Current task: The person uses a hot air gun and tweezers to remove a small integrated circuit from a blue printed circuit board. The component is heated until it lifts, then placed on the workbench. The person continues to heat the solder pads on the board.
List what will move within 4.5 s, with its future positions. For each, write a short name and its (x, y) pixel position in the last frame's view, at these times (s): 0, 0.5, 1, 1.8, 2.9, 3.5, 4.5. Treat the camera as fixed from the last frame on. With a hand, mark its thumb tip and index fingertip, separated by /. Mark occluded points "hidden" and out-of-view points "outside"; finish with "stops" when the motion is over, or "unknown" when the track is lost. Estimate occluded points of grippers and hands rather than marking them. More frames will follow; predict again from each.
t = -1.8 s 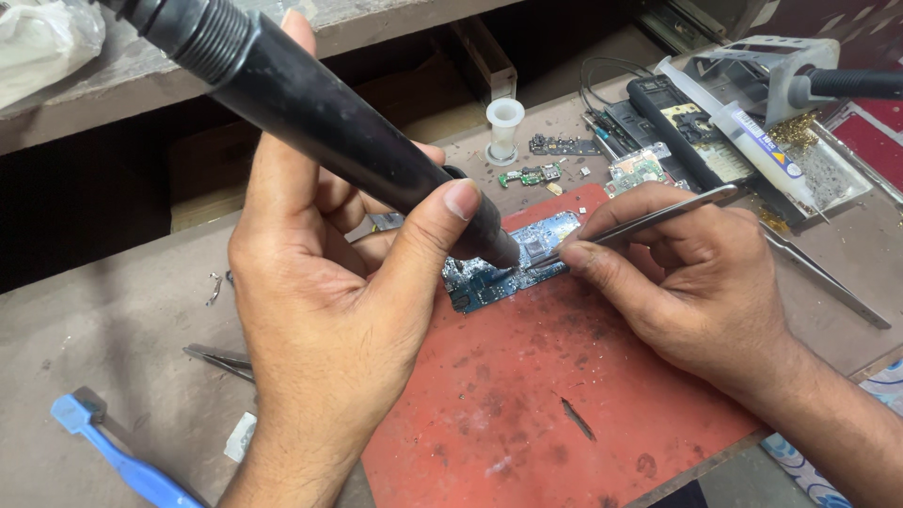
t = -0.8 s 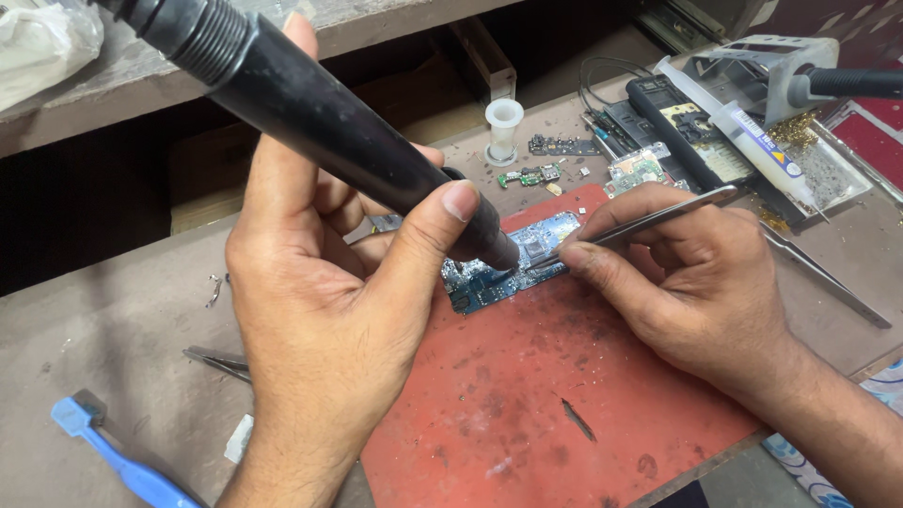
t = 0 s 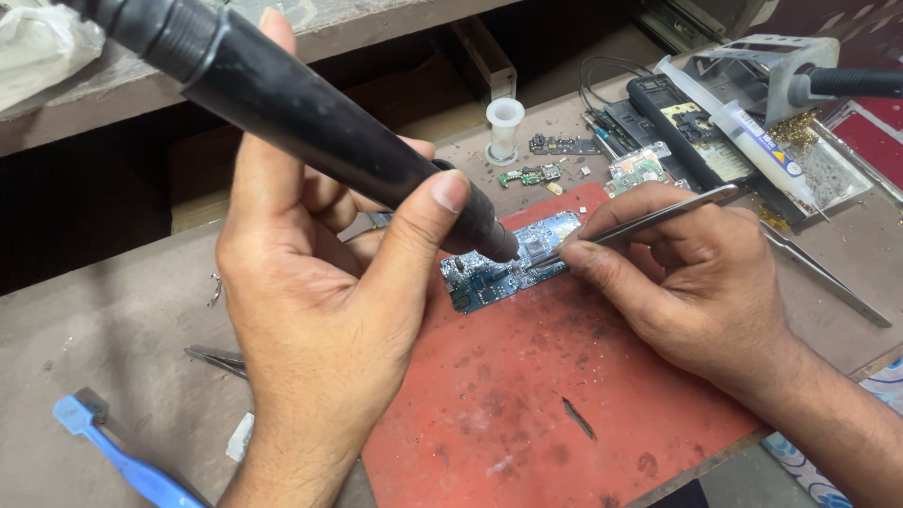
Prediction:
black hot air gun: (327, 130) (212, 135) (209, 122) (238, 152) (231, 151) (228, 153) (220, 147)
metal tweezers: (635, 226) (638, 224) (796, 143) (735, 179) (706, 178) (699, 179) (717, 173)
left hand: (452, 174)/(293, 23) (394, 133)/(183, 5) (376, 151)/(194, 55) (351, 155)/(206, 106) (383, 157)/(255, 103) (390, 152)/(250, 95) (385, 153)/(238, 69)
right hand: (580, 252)/(587, 238) (582, 251)/(589, 239) (723, 143)/(756, 128) (662, 189)/(677, 159) (650, 190)/(661, 161) (644, 195)/(649, 171) (657, 186)/(670, 166)

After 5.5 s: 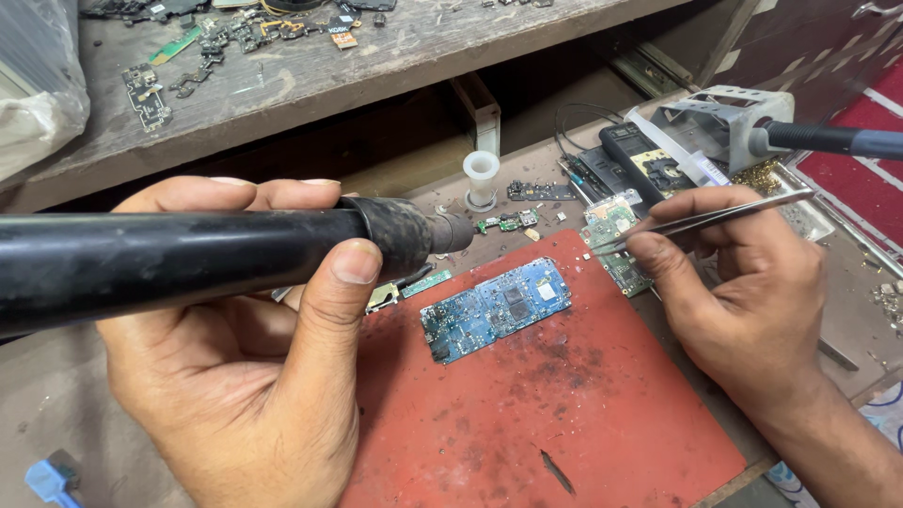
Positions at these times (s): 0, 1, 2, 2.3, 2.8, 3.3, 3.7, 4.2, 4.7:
black hot air gun: (212, 254) (221, 248) (235, 236) (239, 239) (243, 241) (238, 238) (236, 239) (243, 242) (246, 242)
metal tweezers: (698, 222) (701, 219) (669, 221) (648, 239) (641, 245) (650, 322) (659, 309) (645, 287) (645, 285)
tiny square chip: (586, 255) (591, 261) (571, 289) (600, 282) (599, 280) (560, 349) stops
left hand: (363, 242)/(233, 191) (372, 250)/(257, 190) (372, 242)/(252, 177) (373, 246)/(255, 181) (376, 243)/(257, 180) (373, 246)/(252, 177) (374, 247)/(255, 179) stops
right hand: (643, 236)/(663, 217) (648, 239)/(663, 210) (662, 236)/(646, 219) (669, 216)/(655, 245) (664, 217)/(656, 249) (591, 341)/(616, 316) (631, 337)/(636, 293) (627, 327)/(613, 294) (624, 324)/(615, 290)

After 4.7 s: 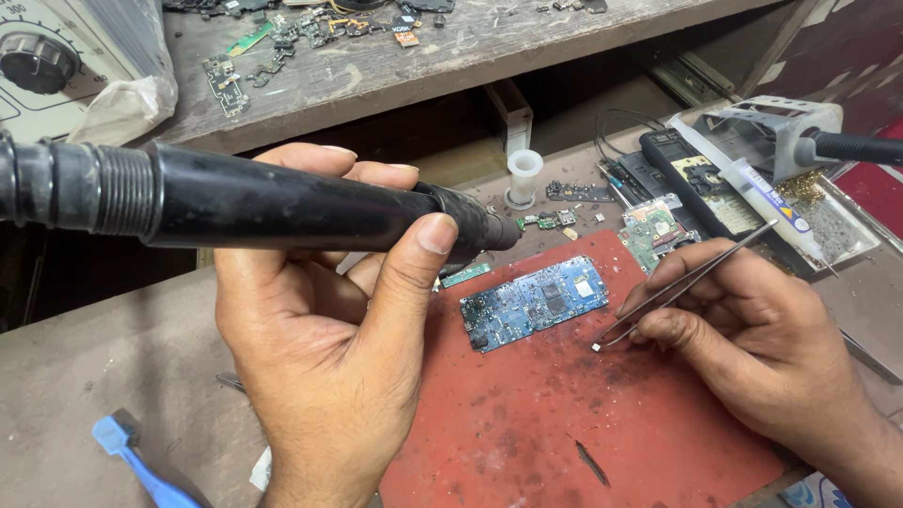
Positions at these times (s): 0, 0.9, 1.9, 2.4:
black hot air gun: (316, 212) (315, 211) (313, 196) (234, 177)
metal tweezers: (686, 284) (687, 286) (689, 273) (557, 222)
tiny square chip: (595, 347) (596, 354) (582, 332) (477, 294)
left hand: (437, 224)/(333, 153) (433, 227)/(329, 152) (432, 219)/(335, 142) (350, 213)/(269, 146)
right hand: (661, 321)/(654, 286) (656, 327)/(646, 299) (648, 313)/(653, 276) (523, 263)/(528, 231)

